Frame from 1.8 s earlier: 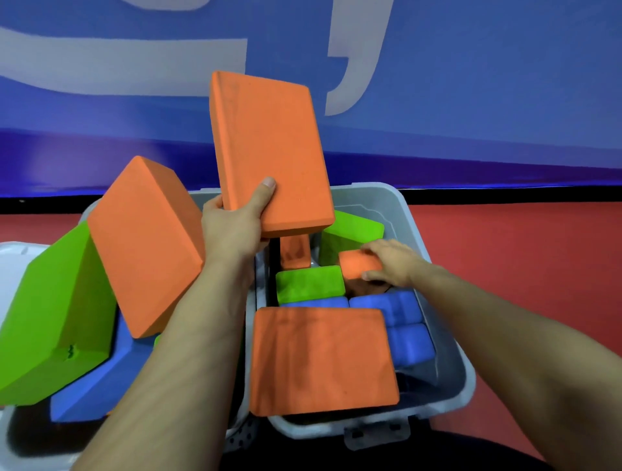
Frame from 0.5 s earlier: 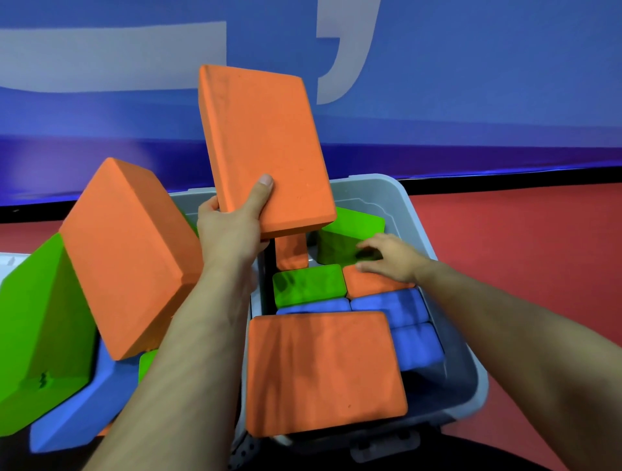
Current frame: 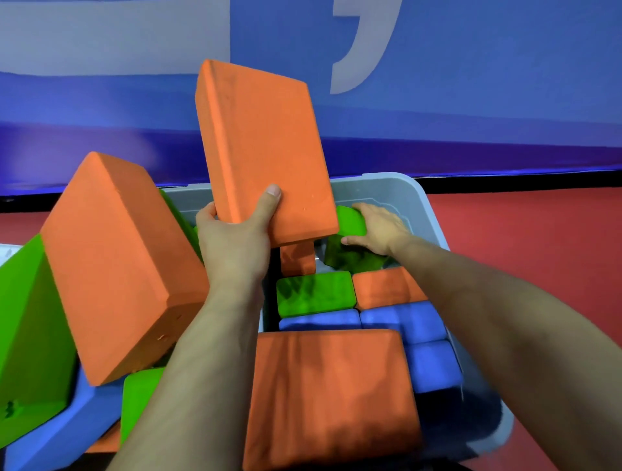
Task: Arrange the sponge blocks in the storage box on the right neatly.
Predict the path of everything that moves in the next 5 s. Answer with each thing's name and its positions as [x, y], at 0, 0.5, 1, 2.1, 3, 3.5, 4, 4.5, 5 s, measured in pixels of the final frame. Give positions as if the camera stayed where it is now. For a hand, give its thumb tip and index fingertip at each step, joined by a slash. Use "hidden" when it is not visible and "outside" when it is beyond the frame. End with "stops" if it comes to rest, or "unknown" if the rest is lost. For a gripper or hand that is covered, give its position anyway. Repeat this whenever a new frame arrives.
orange sponge block: [266, 151] [273, 152] [278, 160] [369, 180] [355, 225] [355, 231] [370, 225] stops
green sponge block: [350, 238] [368, 247] [365, 258] [377, 257] stops
orange sponge block: [297, 258] [297, 258] [297, 258] [297, 258] [297, 258] [297, 258] [295, 242] [296, 237] [284, 203]
left hand: [278, 180]/[233, 195] [280, 182]/[230, 194] [282, 180]/[264, 202] [301, 191]/[275, 202] [282, 184]/[276, 214] [282, 190]/[270, 220] [265, 180]/[259, 216] [251, 184]/[251, 218] [229, 179]/[221, 190]
right hand: [342, 242]/[355, 208] [374, 263]/[362, 229] [353, 243]/[357, 218] [375, 187]/[395, 126] [356, 229]/[355, 199] [348, 233]/[349, 208] [282, 234]/[316, 225] [288, 234]/[315, 233] [307, 206]/[307, 149]

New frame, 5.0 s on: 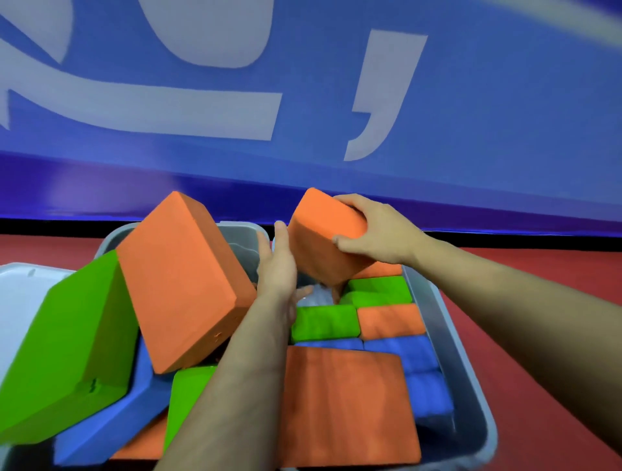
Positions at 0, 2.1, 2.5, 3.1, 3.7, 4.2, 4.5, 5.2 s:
orange sponge block: [326, 236] hidden [307, 285] [322, 290] stops
orange sponge block: [347, 406] [347, 406] [347, 406] [347, 406] [358, 409] [404, 298] [386, 271] [350, 225]
left hand: [281, 218]/[265, 226] [312, 263]/[286, 258] [318, 261]/[290, 257] [321, 276]/[293, 271] [331, 308]/[314, 327] [358, 243]/[371, 266] [371, 241]/[366, 257] [324, 231]/[320, 232]

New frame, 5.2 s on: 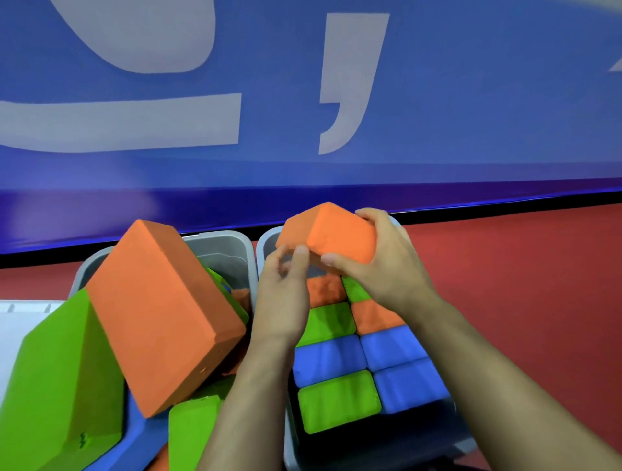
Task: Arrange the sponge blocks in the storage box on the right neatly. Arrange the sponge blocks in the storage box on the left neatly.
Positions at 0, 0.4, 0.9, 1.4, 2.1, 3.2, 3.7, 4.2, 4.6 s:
orange sponge block: [328, 236] [298, 231] [290, 257] [291, 268] [297, 271] stops
orange sponge block: [163, 316] [163, 316] [163, 316] [163, 316] [163, 316] [163, 316] [152, 313] [176, 275] [146, 270]
green sponge block: [60, 384] [60, 384] [60, 384] [60, 384] [60, 384] [60, 384] [52, 393] [38, 388] [26, 381]
left hand: [303, 247]/[299, 244] [303, 290]/[268, 279] [308, 282]/[281, 289] [304, 284]/[275, 286] [311, 319]/[284, 312] [86, 400]/[81, 383] [36, 419]/[88, 428] [34, 416]/[64, 430] [22, 407]/[43, 402]
right hand: [326, 256]/[352, 215] [290, 233]/[305, 196] [290, 264]/[294, 239] [294, 274]/[295, 250] [299, 271]/[295, 250] [156, 443]/[202, 360] [143, 353]/[242, 312] [177, 305]/[219, 309] [142, 305]/[215, 280]

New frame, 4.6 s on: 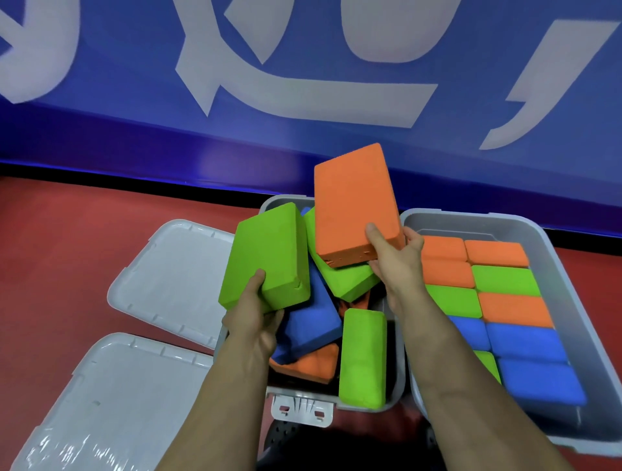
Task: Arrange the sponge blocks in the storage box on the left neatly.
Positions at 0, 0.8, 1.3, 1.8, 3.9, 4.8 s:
green sponge block: [265, 258] [273, 250] [261, 250] [280, 240] stops
green sponge block: [363, 357] [362, 361] [386, 348] [399, 348] [381, 345] [373, 354]
orange sponge block: [309, 364] [309, 364] [309, 364] [309, 364] [309, 369] [297, 368]
left hand: [268, 272]/[266, 278] [271, 268]/[276, 273] [270, 269]/[226, 286] [278, 271]/[269, 286] [279, 336]/[292, 338] [276, 377]/[275, 327]
right hand: [367, 223]/[398, 226] [331, 330]/[369, 298] [366, 310]/[392, 295] [386, 307]/[407, 291] [369, 302]/[385, 289] [356, 309]/[369, 309]

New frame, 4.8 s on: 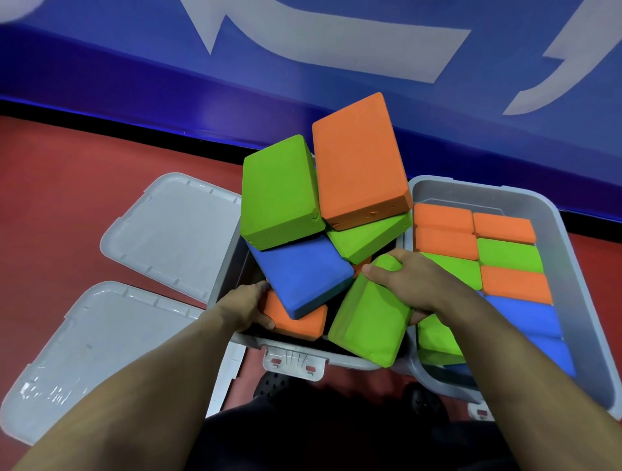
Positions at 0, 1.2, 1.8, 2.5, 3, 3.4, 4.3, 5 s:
green sponge block: [372, 312] [359, 308] [358, 312] [348, 323] [336, 329] [336, 328] [338, 330] [347, 326]
blue sponge block: [303, 272] [303, 272] [303, 272] [303, 272] [303, 272] [295, 277] [290, 281] [331, 299]
orange sponge block: [294, 319] [270, 329] [270, 329] [279, 320] [261, 323] [271, 331] stops
left hand: [270, 331]/[272, 284] [316, 259]/[295, 269] [351, 283]/[346, 297] [268, 322]/[276, 291] [284, 331]/[275, 309] [300, 278]/[274, 294] [299, 271]/[265, 285] [265, 200]/[263, 212]
right hand: [360, 264]/[372, 267] [373, 254]/[386, 259] [358, 334]/[350, 263] [346, 347]/[345, 288] [333, 352]/[333, 293] [335, 351]/[334, 289] [343, 352]/[339, 284] [342, 345]/[338, 281]

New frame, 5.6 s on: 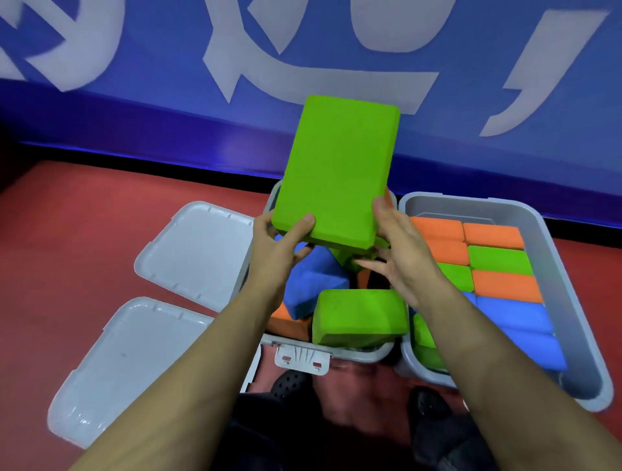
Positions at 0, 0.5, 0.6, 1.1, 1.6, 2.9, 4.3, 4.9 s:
green sponge block: [338, 170] [420, 179] [408, 181] [391, 181] [397, 179] [391, 177] [395, 177] [388, 177]
green sponge block: [360, 317] [368, 315] [375, 316] [373, 308] [291, 242] [266, 233] [274, 214] [271, 208]
blue sponge block: [314, 280] [314, 280] [314, 280] [314, 280] hidden [315, 276] [308, 275] [286, 283]
left hand: [309, 220]/[290, 219] [359, 347]/[351, 273] [355, 358]/[362, 286] [352, 333]/[369, 278] [248, 231]/[248, 228] [284, 254]/[293, 264] [287, 245]/[293, 257] [283, 253]/[272, 261]
right hand: [370, 203]/[368, 204] [423, 199]/[415, 204] [414, 203]/[409, 208] [396, 214]/[410, 210] [401, 213]/[413, 209] [394, 208]/[410, 206] [399, 207]/[415, 204] [393, 209]/[410, 203]

